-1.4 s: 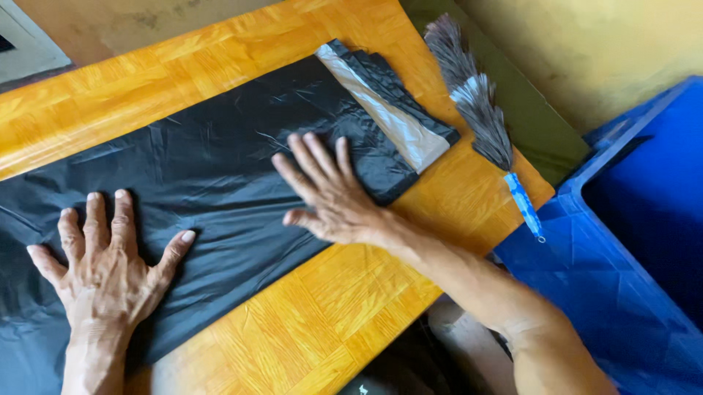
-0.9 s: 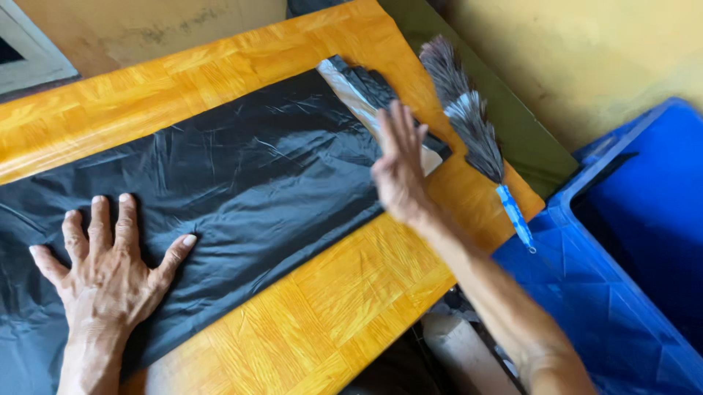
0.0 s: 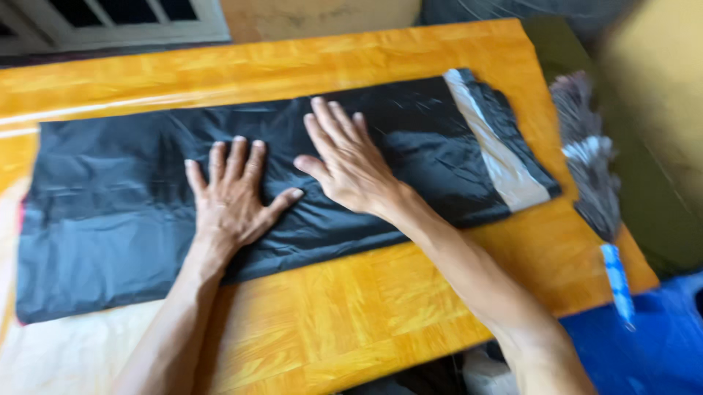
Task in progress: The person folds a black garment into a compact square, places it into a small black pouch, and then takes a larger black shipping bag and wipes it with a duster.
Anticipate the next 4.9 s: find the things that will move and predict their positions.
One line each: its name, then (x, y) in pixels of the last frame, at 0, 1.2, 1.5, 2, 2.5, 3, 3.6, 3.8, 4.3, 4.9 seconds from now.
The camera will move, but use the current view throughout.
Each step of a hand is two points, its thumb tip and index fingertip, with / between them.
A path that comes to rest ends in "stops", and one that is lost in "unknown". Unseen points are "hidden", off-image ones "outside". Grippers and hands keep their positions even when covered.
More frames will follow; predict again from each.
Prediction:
black garment with silver stripe: (280, 192) (280, 192) (280, 192) (280, 192) (280, 192) (280, 192) (259, 176) (262, 172) (261, 177) (279, 218)
left hand: (299, 199)/(259, 150) (231, 134)/(193, 117) (145, 125)/(102, 121) (311, 212)/(256, 173) (142, 231)/(75, 218) (286, 213)/(264, 180) (307, 218)/(295, 190) (305, 218)/(296, 189) (322, 233)/(298, 190) (311, 254)/(306, 235)
right hand: (305, 170)/(311, 123) (269, 144)/(280, 113) (269, 144)/(281, 112) (268, 147)/(279, 110) (266, 144)/(280, 112) (269, 144)/(283, 111) (273, 129)/(272, 100) (277, 133)/(276, 101) (280, 126)/(281, 120) (309, 234)/(301, 233)

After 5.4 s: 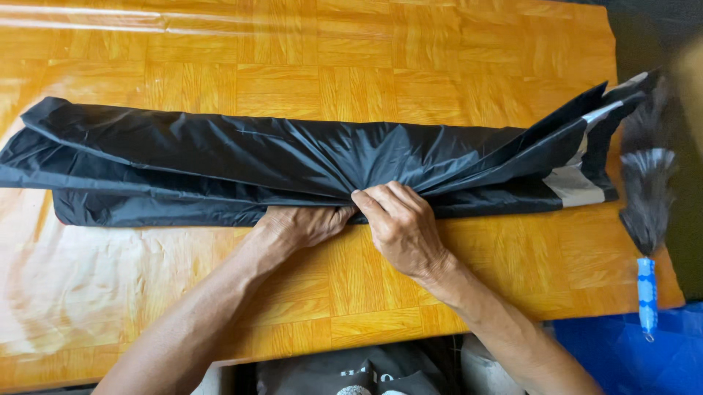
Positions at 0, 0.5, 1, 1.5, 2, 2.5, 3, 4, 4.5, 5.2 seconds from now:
black garment with silver stripe: (335, 170) (348, 172) (349, 175) (326, 174) (327, 178) (338, 177) (370, 177) (374, 167) (355, 170) (362, 169)
left hand: (347, 219)/(351, 202) (343, 225)/(349, 204) (344, 217)/(322, 209) (329, 235)/(322, 219) (195, 206)/(188, 187) (272, 218)/(291, 201) (315, 216)/(339, 194) (305, 215)/(335, 197) (311, 222)/(343, 197) (328, 237)/(354, 210)
right hand: (371, 207)/(355, 202) (372, 207)/(364, 207) (367, 208)/(362, 212) (364, 214)/(342, 212) (364, 219)/(343, 217) (364, 219)/(344, 214) (355, 246)/(347, 228) (666, 182)/(696, 141) (547, 182)/(526, 165) (540, 199)/(531, 190)

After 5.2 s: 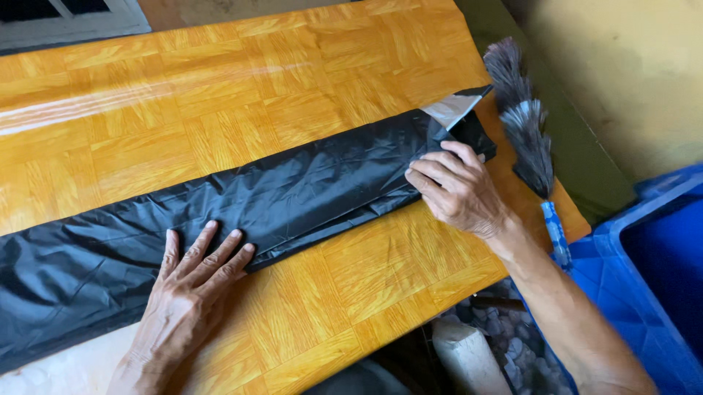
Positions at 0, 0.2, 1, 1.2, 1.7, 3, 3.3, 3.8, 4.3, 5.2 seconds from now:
left hand: (233, 290)/(250, 254) (231, 289)/(249, 256) (233, 286)/(248, 257) (225, 284)/(244, 257) (232, 281)/(250, 257) (231, 264)/(242, 258) (232, 258)/(234, 262) (247, 263)/(240, 262) (252, 226)/(236, 193) (282, 249)/(249, 184)
right hand: (422, 184)/(409, 179) (426, 175)/(425, 193) (423, 177)/(423, 196) (421, 170)/(422, 192) (423, 169)/(418, 187) (402, 172)/(405, 188) (410, 200)/(408, 187) (232, 231)/(214, 190) (250, 230)/(226, 188) (375, 183)/(388, 125)

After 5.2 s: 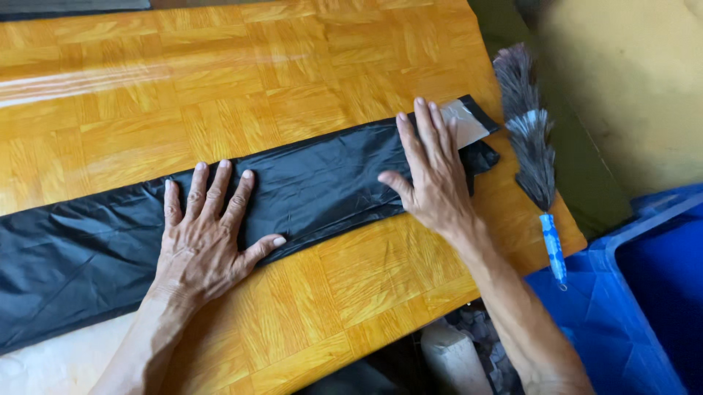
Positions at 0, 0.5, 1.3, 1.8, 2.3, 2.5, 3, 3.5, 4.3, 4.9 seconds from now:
left hand: (281, 247)/(251, 178) (274, 238)/(253, 178) (280, 245)/(264, 181) (282, 249)/(263, 181) (282, 248)/(248, 175) (284, 250)/(240, 174) (273, 254)/(221, 174) (180, 246)/(133, 194) (147, 242)/(106, 195) (124, 252)/(67, 206)
right hand: (381, 186)/(399, 127) (399, 233)/(410, 216) (416, 179)/(412, 151) (474, 104)/(470, 85) (354, 174)/(375, 120) (348, 177)/(371, 120) (219, 202)/(211, 160) (204, 235)/(204, 172) (148, 249)/(138, 190) (119, 256)/(114, 198)

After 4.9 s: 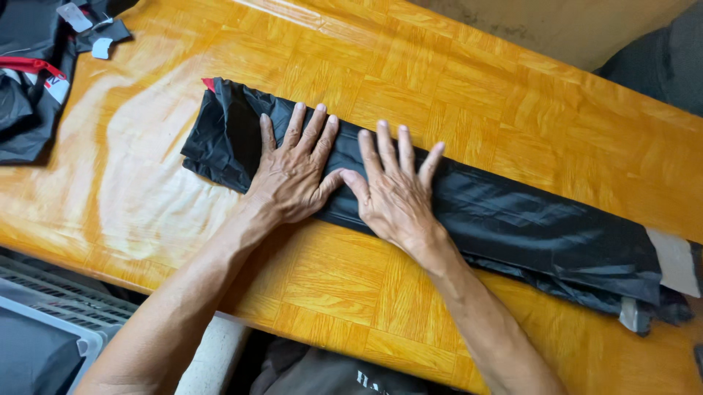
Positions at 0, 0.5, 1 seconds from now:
left hand: (346, 178)/(334, 125) (315, 157)/(290, 100) (313, 159)/(269, 93)
right hand: (347, 179)/(365, 138) (305, 171)/(317, 129) (292, 183)/(312, 129)

